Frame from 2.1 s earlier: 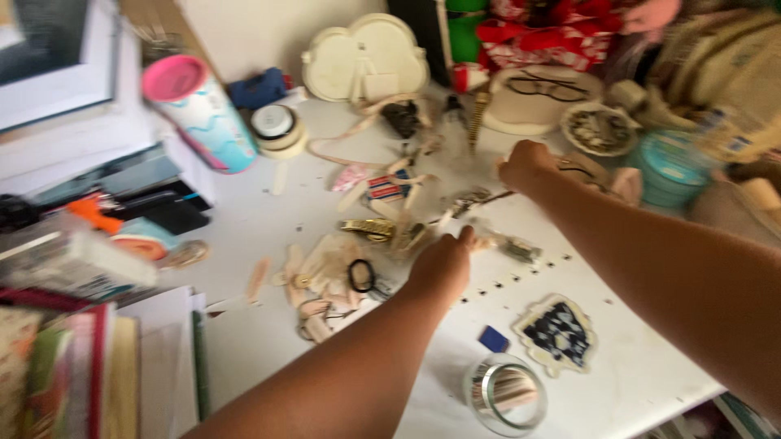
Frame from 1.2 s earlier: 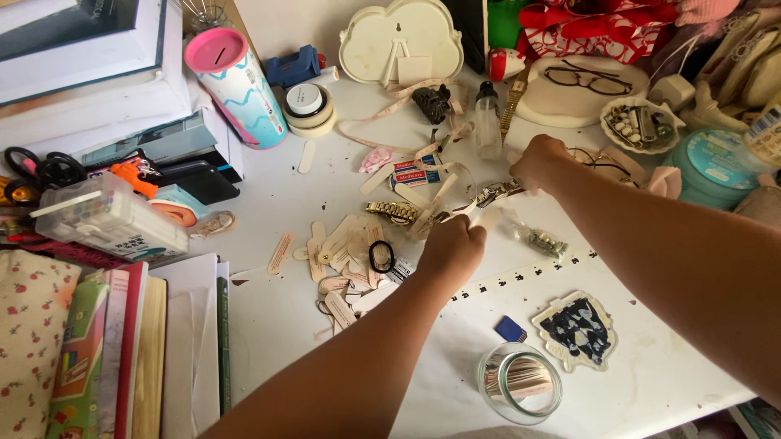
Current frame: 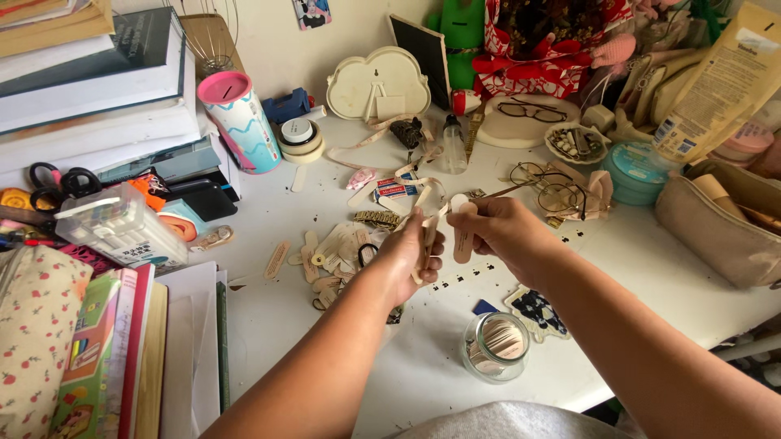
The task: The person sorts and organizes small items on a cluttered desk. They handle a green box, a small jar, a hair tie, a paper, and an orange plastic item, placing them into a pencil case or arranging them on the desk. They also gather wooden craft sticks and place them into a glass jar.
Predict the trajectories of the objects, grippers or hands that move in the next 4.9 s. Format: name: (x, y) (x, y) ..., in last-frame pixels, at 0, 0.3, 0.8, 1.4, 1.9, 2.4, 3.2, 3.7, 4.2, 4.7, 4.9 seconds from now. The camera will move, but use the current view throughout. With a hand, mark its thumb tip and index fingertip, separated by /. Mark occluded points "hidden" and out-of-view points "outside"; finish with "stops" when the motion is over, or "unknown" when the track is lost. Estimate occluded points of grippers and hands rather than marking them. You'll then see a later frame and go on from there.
small bunch of beige craft sticks: (444, 237) (437, 244) (439, 232) (413, 283) (418, 241) (505, 339) (490, 366) hidden hidden hidden hidden
larger bunch of beige craft sticks: hidden hidden hidden hidden hidden hidden (359, 299) (303, 293) (293, 270) (322, 276) (312, 287)
single pinkish craft stick: hidden hidden hidden hidden hidden hidden hidden hidden (379, 296) (499, 282) (499, 282)
left hand: (419, 205)/(441, 236) (428, 224)/(433, 238) (440, 223)/(441, 236) (427, 253)/(437, 251) (437, 248)/(455, 254) (362, 269)/(358, 269) (340, 327)/(341, 310) (315, 296)/(313, 300) (313, 266)/(319, 266) (304, 272)/(325, 278) (308, 284)/(316, 287)
right hand: (456, 218)/(452, 226) (446, 230)/(444, 240) (445, 224)/(434, 238) (408, 330)/(386, 240) (437, 254)/(421, 233) (512, 319)/(507, 302) (429, 319)/(416, 307) (369, 345)/(373, 318) (367, 278)/(366, 280) (354, 273)/(352, 270) (361, 307)/(361, 298)

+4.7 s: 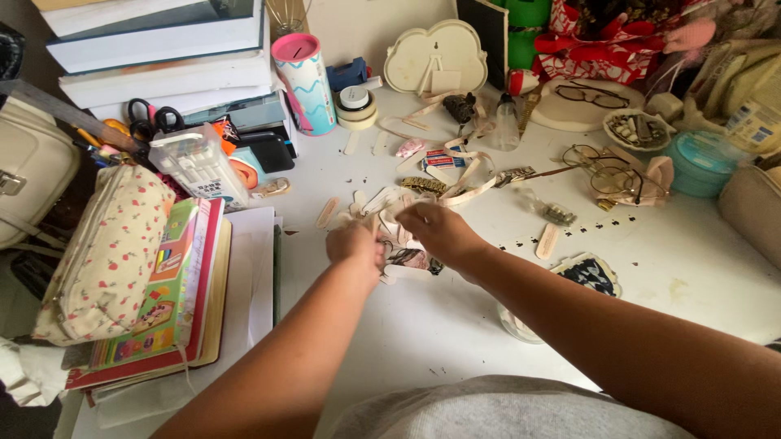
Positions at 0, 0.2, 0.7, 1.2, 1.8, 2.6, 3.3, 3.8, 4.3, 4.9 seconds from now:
larger bunch of beige craft sticks: (371, 227) (361, 236) (352, 253) (360, 259) (425, 144) (419, 165) (402, 235) (406, 238) (401, 246) (393, 227)
thin black cord hair tie: (386, 262) (386, 262) (384, 255) (421, 235) (450, 112) (549, 230) (557, 261) (540, 291) stops
left hand: (355, 221)/(373, 229) (357, 233)/(365, 236) (345, 232)/(356, 227) (365, 219)/(365, 229) (457, 161)/(440, 160) (427, 172)/(430, 184) (402, 214)/(401, 230) (401, 226)/(407, 233) (395, 237)/(405, 241) (386, 224)/(389, 227)
right hand: (403, 222)/(400, 222) (405, 258)/(405, 250) (396, 280)/(400, 256) (422, 202)/(430, 204) (474, 66)/(473, 76) (573, 210)/(559, 217) (590, 252)/(572, 252) (541, 259)/(544, 255) (532, 244)/(547, 236) (514, 239)/(515, 229)

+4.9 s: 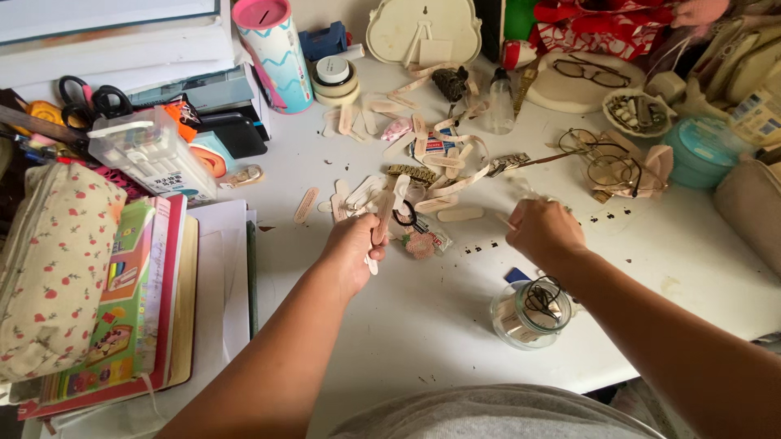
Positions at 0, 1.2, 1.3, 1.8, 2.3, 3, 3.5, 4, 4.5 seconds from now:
larger bunch of beige craft sticks: (383, 224) (391, 219) (391, 221) (388, 224) (389, 234) (414, 287) (451, 257) (514, 265) (548, 266)
single pale craft stick: (460, 213) (450, 209) (450, 210) (449, 220) (435, 202) hidden hidden hidden hidden
left hand: (376, 221)/(379, 225) (402, 215)/(405, 210) (403, 214)/(405, 209) (393, 215)/(390, 209) (371, 186)/(396, 201) (436, 247)/(446, 246) (478, 259)/(463, 264) (501, 247)/(505, 259) (553, 267)/(546, 264)
right hand: (513, 237)/(515, 225) (455, 217)/(455, 198) (456, 217)/(455, 198) (461, 232)/(462, 220) (434, 209)/(434, 197) (401, 340)/(390, 238) (452, 285)/(457, 231) (559, 268)/(541, 248) (593, 263)/(579, 251)

